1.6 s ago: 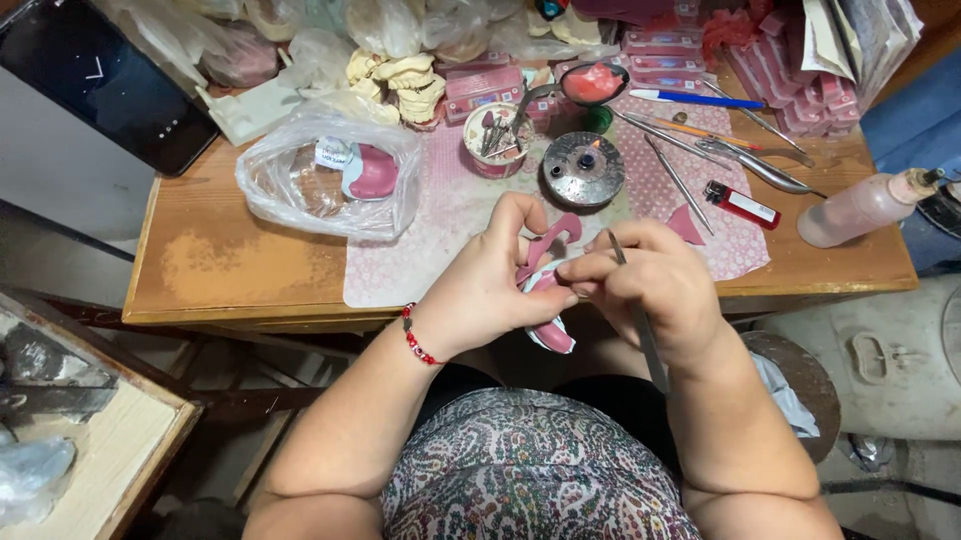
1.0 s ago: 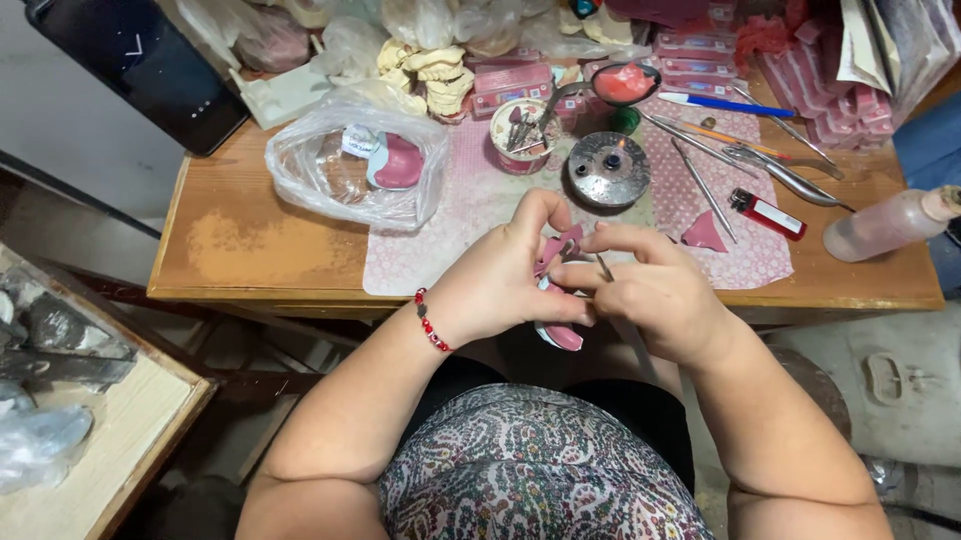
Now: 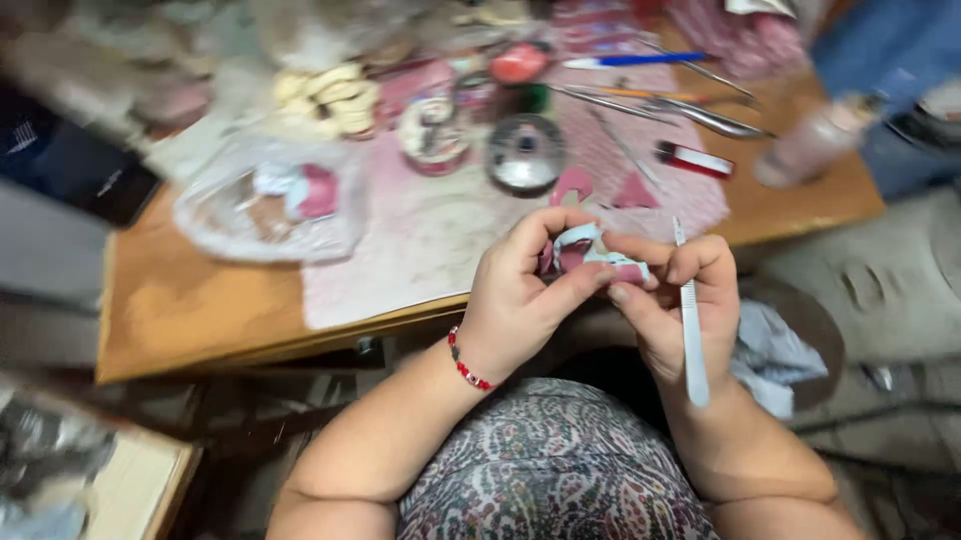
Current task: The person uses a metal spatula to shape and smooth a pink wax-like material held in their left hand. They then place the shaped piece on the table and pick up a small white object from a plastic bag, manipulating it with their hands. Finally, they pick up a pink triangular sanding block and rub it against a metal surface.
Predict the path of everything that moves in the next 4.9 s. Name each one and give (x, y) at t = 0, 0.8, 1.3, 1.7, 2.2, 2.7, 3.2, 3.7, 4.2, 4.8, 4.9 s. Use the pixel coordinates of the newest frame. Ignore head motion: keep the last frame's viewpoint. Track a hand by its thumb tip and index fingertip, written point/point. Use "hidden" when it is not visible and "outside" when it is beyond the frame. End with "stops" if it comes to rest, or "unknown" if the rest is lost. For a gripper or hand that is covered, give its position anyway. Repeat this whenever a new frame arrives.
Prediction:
lower dental cast with pink wax rim: (598, 260) outside (648, 326) (515, 307) (602, 289) (642, 303) (636, 276) (601, 284) (506, 268) (451, 240) (446, 241)
flat-handled metal scalpel: (691, 315) outside (768, 370) (649, 255) (855, 357) (819, 347) (775, 336) (716, 320) (600, 293) (611, 183) (589, 182)
triangular pink wax piece: (635, 192) (635, 192) (635, 192) (735, 253) (836, 314) hidden hidden hidden hidden hidden hidden
crumpled white wrapper with blue print: (773, 354) (773, 354) (773, 354) (773, 354) (773, 354) (769, 342) (756, 342) (758, 334) stops
left hand: (608, 270)/(588, 223) (902, 310)/(851, 330) (655, 335)/(653, 313) (510, 294)/(521, 281) (606, 312)/(602, 256) (646, 315)/(646, 276) (638, 322)/(634, 250) (589, 323)/(595, 248) (482, 272)/(488, 241) (436, 238)/(432, 227) (436, 241)/(428, 226)
right hand: (617, 288)/(676, 277) outside (677, 347)/(728, 340) (601, 246)/(635, 230) (848, 309)/(873, 328) (803, 319)/(820, 340) (709, 405)/(728, 395) (642, 285)/(698, 283) (564, 267)/(585, 260) (610, 192)/(605, 198) (597, 192)/(596, 204)

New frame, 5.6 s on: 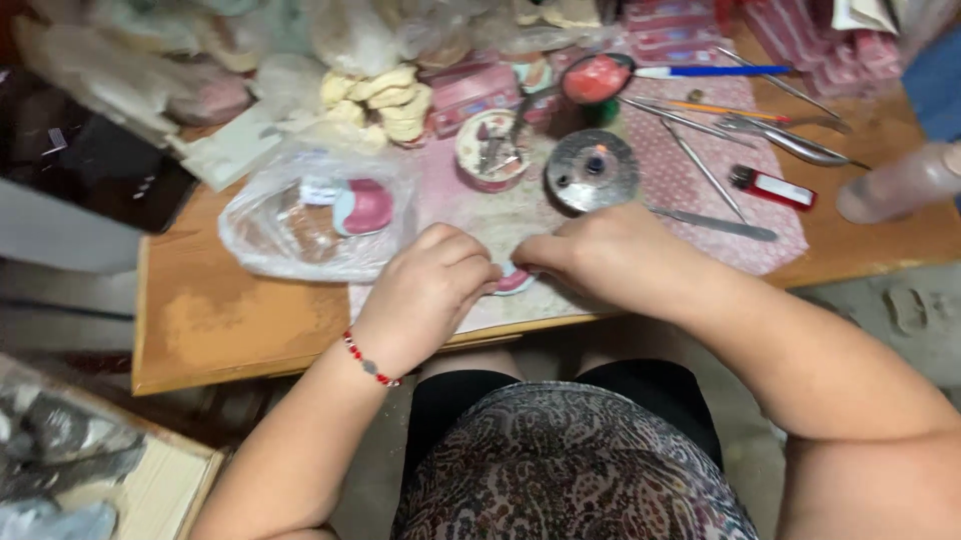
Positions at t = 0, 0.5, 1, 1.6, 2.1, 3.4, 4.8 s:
lower dental cast with pink wax rim: (510, 278) (486, 252) (482, 251) (485, 257) (533, 256) (525, 256) (525, 257)
thin metal wax spatula: (706, 116) (706, 116) (706, 116) (706, 116) (752, 126) (703, 194) (707, 190)
left hand: (501, 280)/(490, 282) (484, 283)/(475, 266) (480, 277)/(468, 268) (481, 282)/(473, 268) (524, 284)/(519, 260) (516, 285)/(508, 240) (516, 286)/(510, 242)
right hand: (538, 264)/(527, 263) (511, 398)/(504, 297) (755, 326)/(837, 306) (616, 328)/(661, 256) (796, 141)/(795, 139) (697, 186)/(665, 162) (717, 179)/(672, 170)

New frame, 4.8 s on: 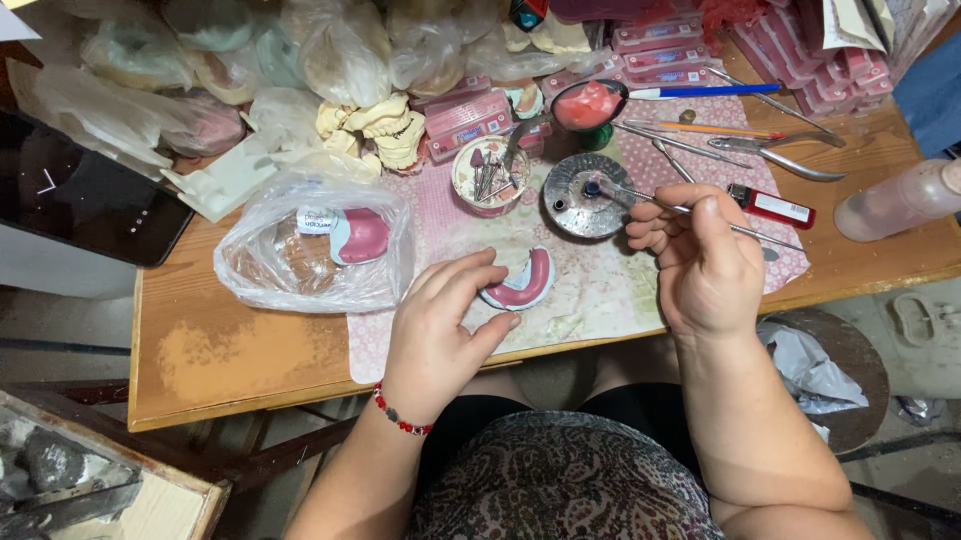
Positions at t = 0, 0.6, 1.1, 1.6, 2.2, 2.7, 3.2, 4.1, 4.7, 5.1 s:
thin metal wax spatula: (700, 216) (698, 217) (696, 215) (696, 262) (626, 306) (638, 321) (633, 338) (695, 311) (685, 246) (685, 248)
left hand: (513, 315)/(505, 272) (513, 316)/(504, 272) (512, 315)/(504, 272) (514, 313)/(515, 280) (516, 313)/(519, 294) (519, 316)/(520, 296) (524, 320)/(522, 296) (514, 324)/(510, 308) (518, 336)/(510, 313) (521, 335)/(514, 315)
right hand: (710, 203)/(665, 194) (709, 204)/(664, 195) (708, 203)/(664, 192) (652, 237)/(636, 209) (598, 289)/(577, 290) (601, 300)/(584, 309) (595, 318)/(579, 326) (637, 280)/(603, 285) (661, 220)/(640, 205) (664, 221)/(642, 206)

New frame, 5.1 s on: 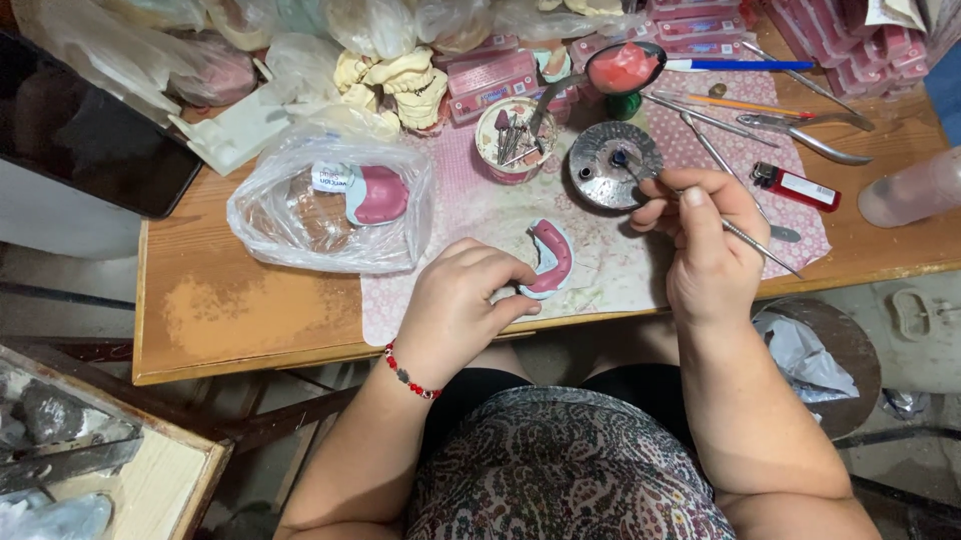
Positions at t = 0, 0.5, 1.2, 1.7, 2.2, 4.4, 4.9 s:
lower dental cast with pink wax rim: (548, 260) (548, 259) (547, 262) (546, 250) (323, 213) outside outside
thin metal wax spatula: (715, 219) (653, 328) (769, 298) hidden hidden hidden hidden
clear plastic bag with pink waxed upper cast: (332, 199) (332, 199) (332, 199) (332, 199) (332, 199) outside outside
left hand: (537, 303)/(532, 282) (538, 302)/(531, 284) (529, 301)/(526, 284) (541, 292)/(537, 275) (347, 254)/(338, 236) outside outside
right hand: (691, 192)/(668, 177) (600, 308)/(579, 310) (736, 280)/(703, 249) (832, 113)/(824, 106) (695, 192)/(674, 163) unknown

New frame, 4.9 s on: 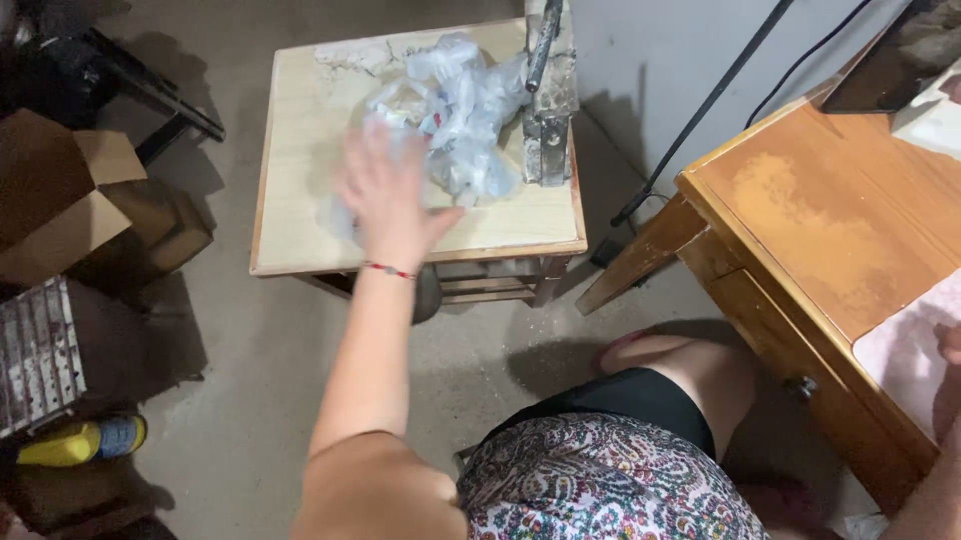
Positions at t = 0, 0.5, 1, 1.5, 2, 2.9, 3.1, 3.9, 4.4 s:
lower dental cast with pink wax rim: (392, 206) (362, 205) stops
clear plastic bag for pale blue casts: (478, 168) (483, 174) (841, 237) (904, 266) outside (936, 260) (916, 259) (923, 289) (913, 306)
pale blue horseshoe dental cast: hidden hidden hidden hidden hidden hidden (954, 281) (920, 304) (898, 311)
left hand: (466, 213)/(418, 130) (454, 185)/(470, 179) (839, 186)/(842, 170) (918, 233)/(933, 234) (906, 231)/outside (900, 312)/(854, 261) (886, 272)/(889, 237) (870, 297)/(882, 275) (938, 285)/(960, 278)
right hand: (939, 339)/(946, 346) outside (916, 307)/(908, 283) (946, 297)/outside outside (952, 326)/outside outside (895, 342)/(943, 316) (907, 357)/outside

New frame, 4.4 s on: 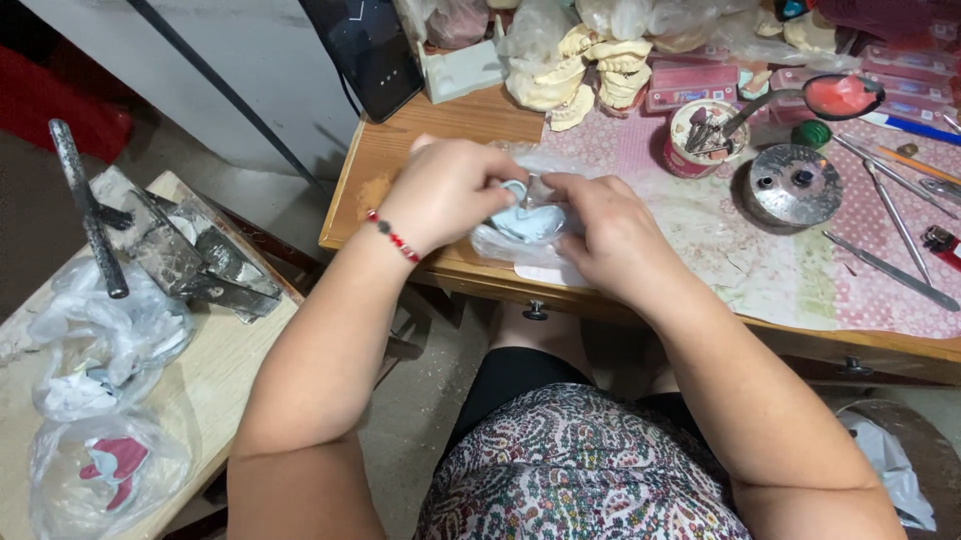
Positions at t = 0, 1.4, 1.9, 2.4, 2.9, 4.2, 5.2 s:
flat-handled metal scalpel: (895, 273) (895, 273) (895, 273) (895, 273) (895, 273) (895, 273) (863, 263)
clear plastic bag for pale blue casts: (529, 218) (512, 185) (478, 178) (489, 179) (487, 144) (524, 154) (524, 154)
pale blue horseshoe dental cast: (530, 224) (657, 233) stops
pale blue rounded upper dental cast: hidden (481, 195) (485, 198) (490, 212) (566, 175) (708, 280) (815, 301)
left hand: (515, 203)/(526, 184) (447, 189)/(446, 179) (453, 194)/(444, 143) (450, 221)/(454, 153) (459, 204)/(483, 187) (689, 290)/(664, 211) (821, 316)/(838, 280)
right hand: (563, 245)/(548, 186) (517, 208)/(508, 195) (491, 216)/(487, 169) (506, 207)/(497, 179) (592, 156)/(594, 138) (717, 270)/(729, 254) (898, 279)/(884, 264)

